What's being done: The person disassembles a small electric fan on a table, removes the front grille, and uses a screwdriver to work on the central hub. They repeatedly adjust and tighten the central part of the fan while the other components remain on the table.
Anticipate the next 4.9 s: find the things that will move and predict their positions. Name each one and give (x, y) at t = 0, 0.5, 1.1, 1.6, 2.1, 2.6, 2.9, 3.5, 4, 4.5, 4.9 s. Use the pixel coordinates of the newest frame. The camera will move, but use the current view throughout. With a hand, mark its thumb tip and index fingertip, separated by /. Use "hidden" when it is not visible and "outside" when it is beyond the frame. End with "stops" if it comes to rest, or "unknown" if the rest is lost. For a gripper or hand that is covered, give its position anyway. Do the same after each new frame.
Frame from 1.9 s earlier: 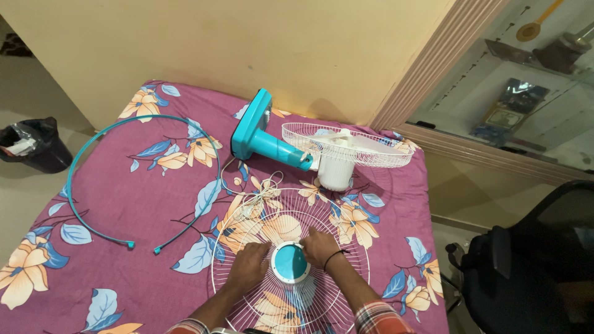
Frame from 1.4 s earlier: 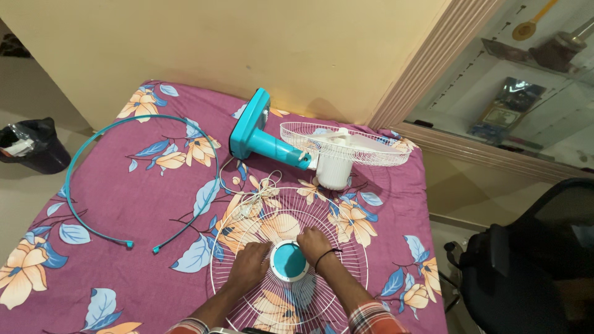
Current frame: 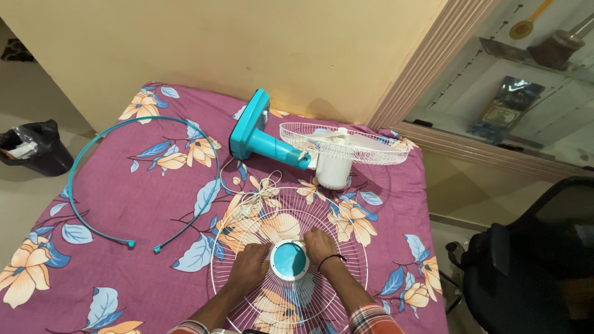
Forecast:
small yellow screwdriver: (303, 243) (301, 241) (301, 242) (300, 243) (319, 254) (309, 250) hidden hidden hidden (296, 241) hidden
left hand: (269, 262)/(269, 243) (265, 263)/(265, 245) (265, 263)/(265, 244) (267, 264)/(267, 244) (269, 260)/(269, 243) (273, 255)/(274, 235) (274, 252)/(275, 233) (266, 246)/(267, 228) (267, 250)/(268, 232) (262, 257)/(262, 240) (262, 258)/(262, 240)
right hand: (309, 239)/(309, 241) (308, 239)/(305, 238) (309, 246)/(301, 241) (307, 247)/(301, 243) (323, 257)/(325, 255) (309, 249)/(312, 246) (298, 241)/(301, 244) (291, 236)/(297, 241) (294, 241)/(295, 239) (296, 243)/(297, 236) (294, 235)/(301, 243)

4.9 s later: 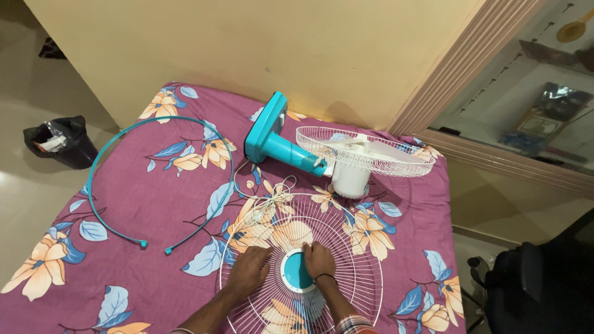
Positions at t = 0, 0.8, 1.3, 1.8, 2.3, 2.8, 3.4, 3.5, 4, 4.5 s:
left hand: (269, 266)/(271, 247) (270, 264)/(273, 246) (297, 273)/(301, 255) (370, 303)/(375, 284) outside/(403, 319) outside/(377, 319) outside/(359, 314) outside/(363, 314) outside/(380, 321) (328, 333)/(325, 313)
right hand: (305, 244)/(312, 252) (306, 248)/(308, 248) (344, 261)/(342, 258) (417, 309)/(418, 306) outside outside/(406, 333) outside/(407, 332) outside/(411, 331) outside outside/(405, 331)

